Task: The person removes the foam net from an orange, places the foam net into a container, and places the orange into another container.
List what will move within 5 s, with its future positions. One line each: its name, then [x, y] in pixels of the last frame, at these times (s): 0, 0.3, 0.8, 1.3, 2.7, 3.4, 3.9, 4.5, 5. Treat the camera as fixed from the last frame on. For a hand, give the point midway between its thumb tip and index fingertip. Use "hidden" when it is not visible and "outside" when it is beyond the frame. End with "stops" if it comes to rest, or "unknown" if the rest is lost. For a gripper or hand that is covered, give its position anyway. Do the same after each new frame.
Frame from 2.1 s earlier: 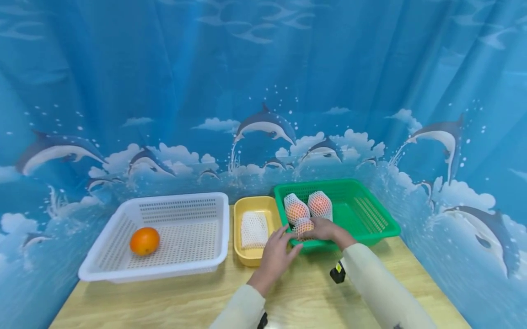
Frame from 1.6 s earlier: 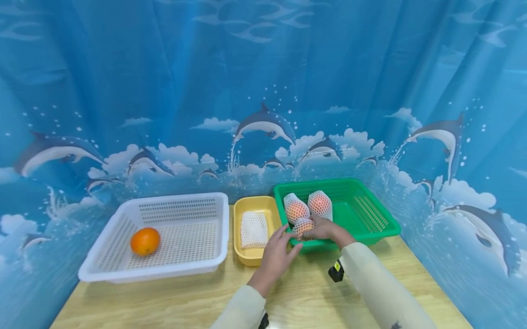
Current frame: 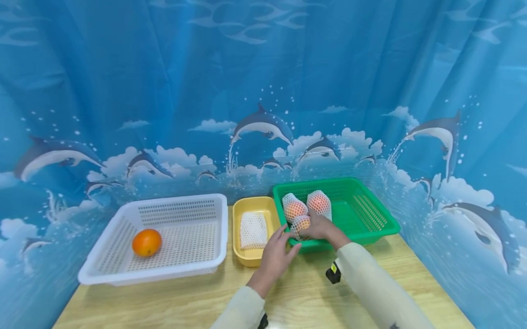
orange: [302, 226] [305, 226] [306, 223] [308, 218] [280, 226] [272, 238] [265, 235] [261, 232] [267, 241]
white foam net: [301, 226] [303, 225] [303, 222] [305, 217] [278, 226] [270, 237] [267, 234] [262, 230] [268, 238]
right hand: [303, 221] [306, 220] [306, 217] [306, 213] [282, 221] [267, 238] [275, 228] [267, 232] [270, 236]

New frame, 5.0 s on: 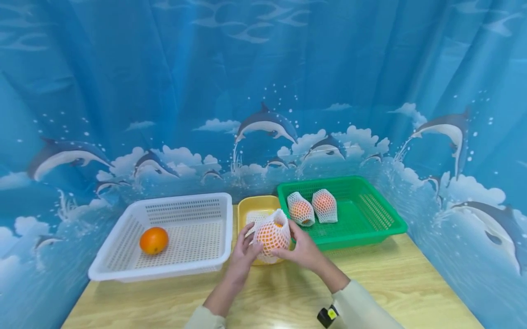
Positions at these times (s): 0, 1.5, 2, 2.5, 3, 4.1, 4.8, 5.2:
orange: [271, 239] [266, 292] [263, 293] [264, 297] stops
white foam net: [272, 237] [266, 291] [263, 292] stops
left hand: [258, 233] [264, 289] [261, 293] [259, 294] [257, 291] [258, 288] [255, 287] [255, 281]
right hand: [274, 234] [265, 290] [263, 292] [263, 292] [262, 293] [264, 288] [261, 295] [258, 294]

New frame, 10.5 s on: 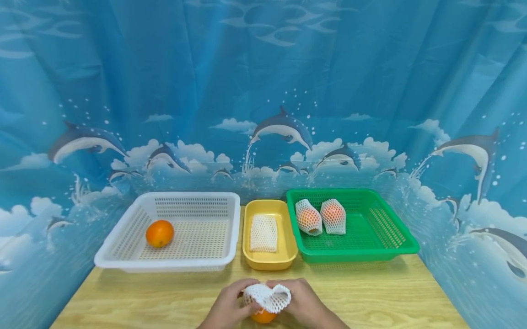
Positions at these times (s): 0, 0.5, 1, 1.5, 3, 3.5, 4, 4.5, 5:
white foam net: [268, 297] [267, 300] [263, 302] [265, 303] [276, 260] [273, 231] [267, 228] [263, 226] [261, 232]
right hand: [266, 294] [266, 293] [262, 296] [266, 295] [280, 268] [275, 244] [271, 232] [270, 228] [268, 232]

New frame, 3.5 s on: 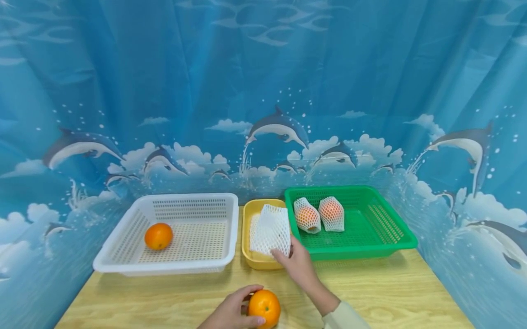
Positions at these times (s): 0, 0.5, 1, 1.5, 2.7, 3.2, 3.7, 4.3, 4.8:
white foam net: [271, 230] [265, 227] [261, 226] [260, 232] [261, 226] [269, 229] stops
right hand: [274, 244] [270, 231] [269, 228] [267, 231] [261, 222] [243, 223] [224, 239] [225, 243] [225, 244]

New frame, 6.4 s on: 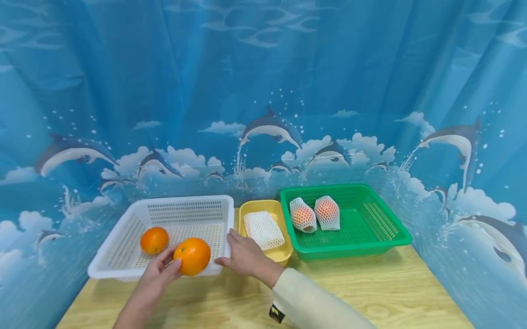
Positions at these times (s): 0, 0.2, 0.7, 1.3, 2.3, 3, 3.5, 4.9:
orange: [192, 256] [182, 248] [170, 247] [158, 252] [153, 258] [149, 257] [144, 259] [143, 259]
left hand: [181, 250] [173, 242] [164, 241] [157, 247] [150, 255] [148, 256] [141, 256] [137, 250]

